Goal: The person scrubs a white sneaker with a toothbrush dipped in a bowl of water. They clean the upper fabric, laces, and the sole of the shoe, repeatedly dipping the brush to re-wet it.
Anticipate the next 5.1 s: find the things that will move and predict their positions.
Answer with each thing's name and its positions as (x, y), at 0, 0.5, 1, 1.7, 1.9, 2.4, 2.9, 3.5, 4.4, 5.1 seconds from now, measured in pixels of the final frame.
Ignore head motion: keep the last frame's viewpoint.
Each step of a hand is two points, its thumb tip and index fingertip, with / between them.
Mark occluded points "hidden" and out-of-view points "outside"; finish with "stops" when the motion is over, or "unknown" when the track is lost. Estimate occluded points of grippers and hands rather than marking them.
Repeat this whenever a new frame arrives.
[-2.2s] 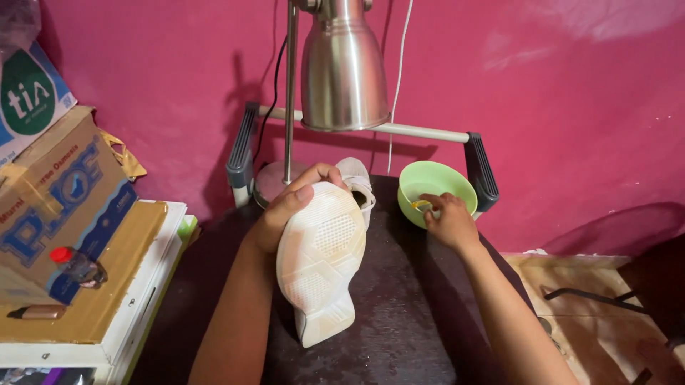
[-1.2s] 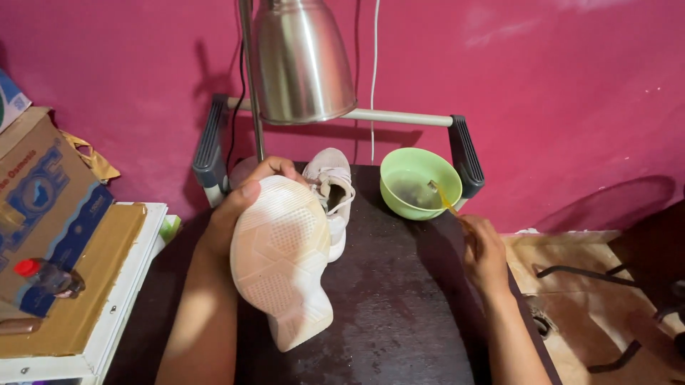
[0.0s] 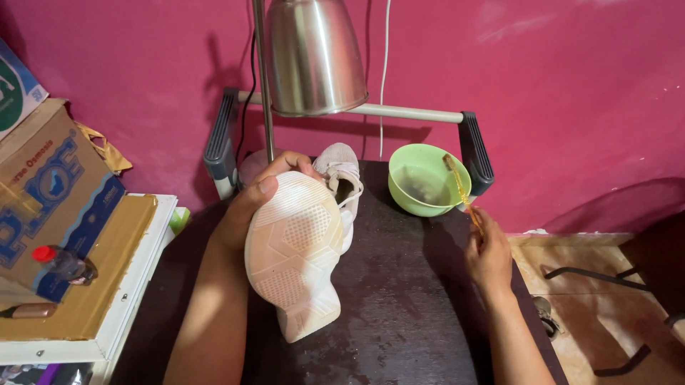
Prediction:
yellow toothbrush: (464, 196) (466, 196) (462, 198) (461, 199) (461, 199) (468, 196) (472, 192) (464, 197) (326, 283) (341, 256)
left hand: (272, 181)/(309, 173) (275, 183)/(312, 175) (276, 183)/(312, 175) (276, 185)/(318, 176) (277, 185)/(320, 176) (274, 187)/(324, 177) (282, 180)/(323, 178) (285, 176)/(326, 167) (283, 168)/(315, 165) (273, 160)/(297, 162)
right hand: (472, 231)/(471, 210) (472, 231)/(472, 210) (471, 231)/(470, 211) (469, 233)/(466, 213) (471, 233)/(466, 213) (477, 235)/(473, 211) (480, 233)/(477, 206) (477, 237)/(481, 203) (381, 302)/(356, 287) (378, 285)/(364, 272)

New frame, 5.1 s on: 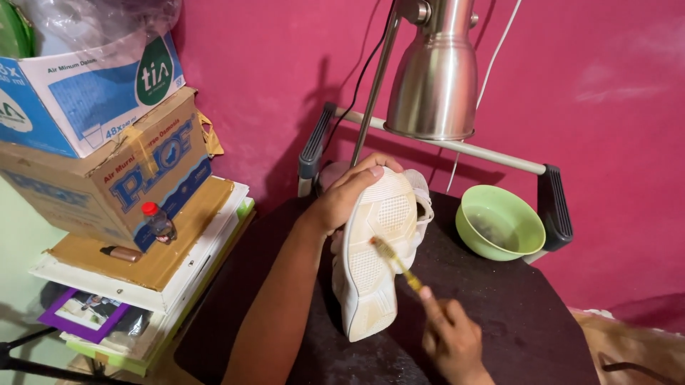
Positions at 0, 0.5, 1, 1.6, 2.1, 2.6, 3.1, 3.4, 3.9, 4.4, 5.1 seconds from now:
yellow toothbrush: (407, 273) (411, 274) (400, 288) (401, 293) (417, 285) (422, 279) (445, 268) (534, 228) (524, 234) (539, 241) (534, 240)
right hand: (437, 311)/(429, 293) (442, 313)/(433, 296) (439, 318)/(426, 303) (444, 320)/(431, 304) (450, 318)/(443, 300) (454, 317)/(450, 298) (478, 300)/(469, 280) (543, 255)/(541, 238) (534, 249)/(525, 239) (550, 273)/(548, 250) (537, 283)/(534, 260)

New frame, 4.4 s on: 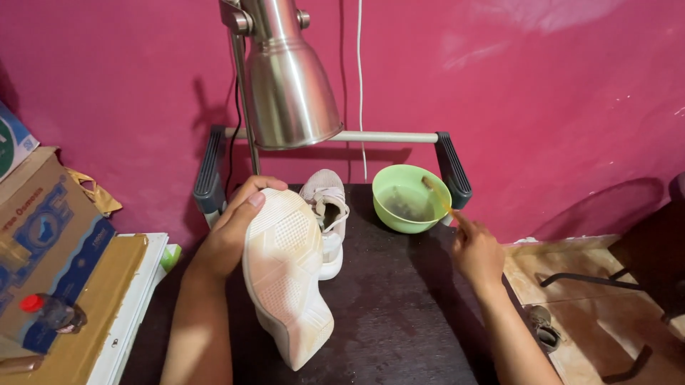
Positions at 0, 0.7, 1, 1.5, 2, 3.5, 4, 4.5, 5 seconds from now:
yellow toothbrush: (445, 205) (442, 206) (441, 208) (451, 202) (446, 206) (345, 271) (339, 296) (324, 290) (324, 278)
left hand: (259, 195)/(284, 183) (261, 196)/(290, 184) (258, 197)/(287, 184) (261, 198)/(290, 194) (265, 201)/(292, 195) (264, 201)/(292, 189) (260, 199)/(288, 187) (264, 202)/(293, 188) (269, 205)/(299, 192)
right hand: (460, 232)/(454, 211) (455, 244)/(447, 223) (456, 248)/(451, 223) (464, 246)/(459, 217) (461, 240)/(458, 216) (389, 271)/(365, 264) (378, 294)/(357, 285) (364, 290)/(344, 283) (362, 282)/(341, 272)

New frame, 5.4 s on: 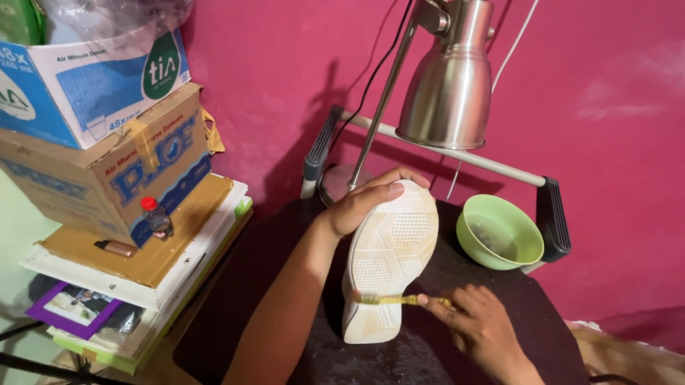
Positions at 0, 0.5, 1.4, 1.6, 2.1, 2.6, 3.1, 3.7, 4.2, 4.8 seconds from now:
yellow toothbrush: (401, 299) (423, 260) (451, 232) (434, 250) (431, 263) (413, 283) (446, 241) (430, 251) (441, 256) (442, 264)
left hand: (402, 190)/(426, 188) (407, 193)/(433, 194) (402, 179)/(444, 200) (400, 178)/(444, 201) (404, 181)/(447, 203) (402, 178)/(444, 198) (406, 180)/(446, 202) (409, 183)/(437, 197) (405, 182)/(430, 195) (398, 180)/(431, 196)
right hand: (442, 309)/(422, 294) (480, 280)/(452, 263) (510, 273)/(478, 245) (492, 283)/(463, 261) (492, 298)/(462, 270) (473, 308)/(439, 288) (477, 304)/(466, 266) (434, 310)/(440, 278) (436, 302)/(445, 271) (454, 316)/(452, 290)

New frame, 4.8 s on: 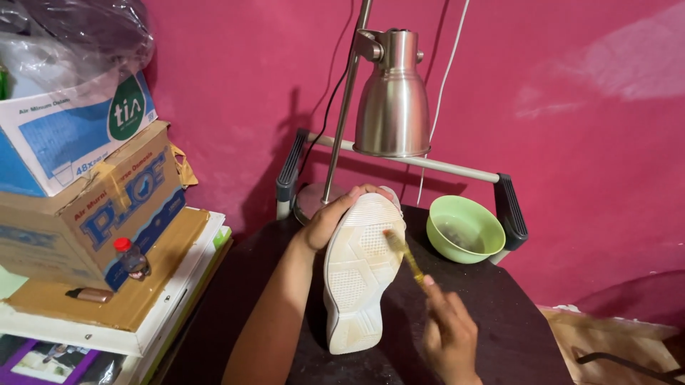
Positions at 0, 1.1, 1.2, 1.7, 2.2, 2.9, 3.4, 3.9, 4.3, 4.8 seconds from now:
yellow toothbrush: (412, 263) (413, 286) (405, 301) (382, 311) (379, 314) (387, 325) (399, 300) (411, 274) (382, 305) (384, 294)
left hand: (359, 190)/(390, 201) (353, 187)/(384, 201) (349, 185)/(380, 198) (352, 186)/(382, 198) (350, 187)/(382, 199) (352, 186)/(384, 196) (352, 186)/(383, 196) (357, 189)/(388, 201) (362, 191)/(395, 202) (359, 207)/(396, 204)
right hand: (429, 310)/(423, 285) (457, 314)/(436, 290) (452, 323)/(426, 301) (430, 329)/(404, 312) (427, 330)/(400, 315) (428, 335)/(407, 323) (441, 315)/(417, 301) (453, 297)/(427, 281) (429, 309)/(403, 298) (433, 303)/(403, 291)

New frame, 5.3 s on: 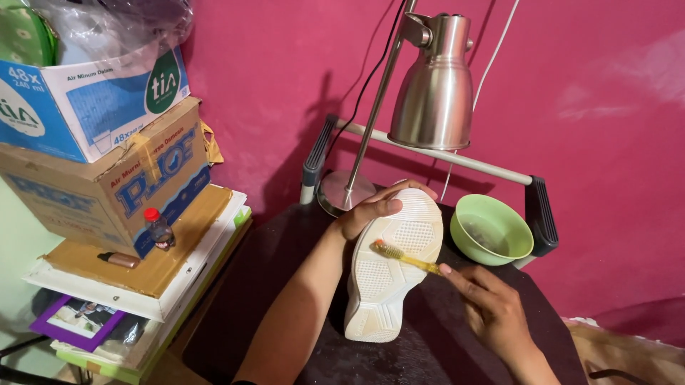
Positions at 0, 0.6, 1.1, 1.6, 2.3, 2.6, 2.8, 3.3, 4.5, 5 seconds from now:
yellow toothbrush: (418, 263) (407, 275) (414, 304) (429, 281) (438, 283) (425, 293) (396, 337) (417, 315) (389, 338) (410, 323)
left hand: (402, 207)/(432, 198) (405, 208)/(433, 199) (394, 203)/(426, 194) stops
right hand: (467, 289)/(444, 268) (460, 302)/(434, 279) (455, 322)/(434, 305) (468, 306)/(449, 286) (483, 297)/(462, 283) (466, 312)/(446, 295) (434, 342)/(413, 330) (456, 325)/(436, 313) (426, 350)/(408, 335) (449, 338)/(429, 324)

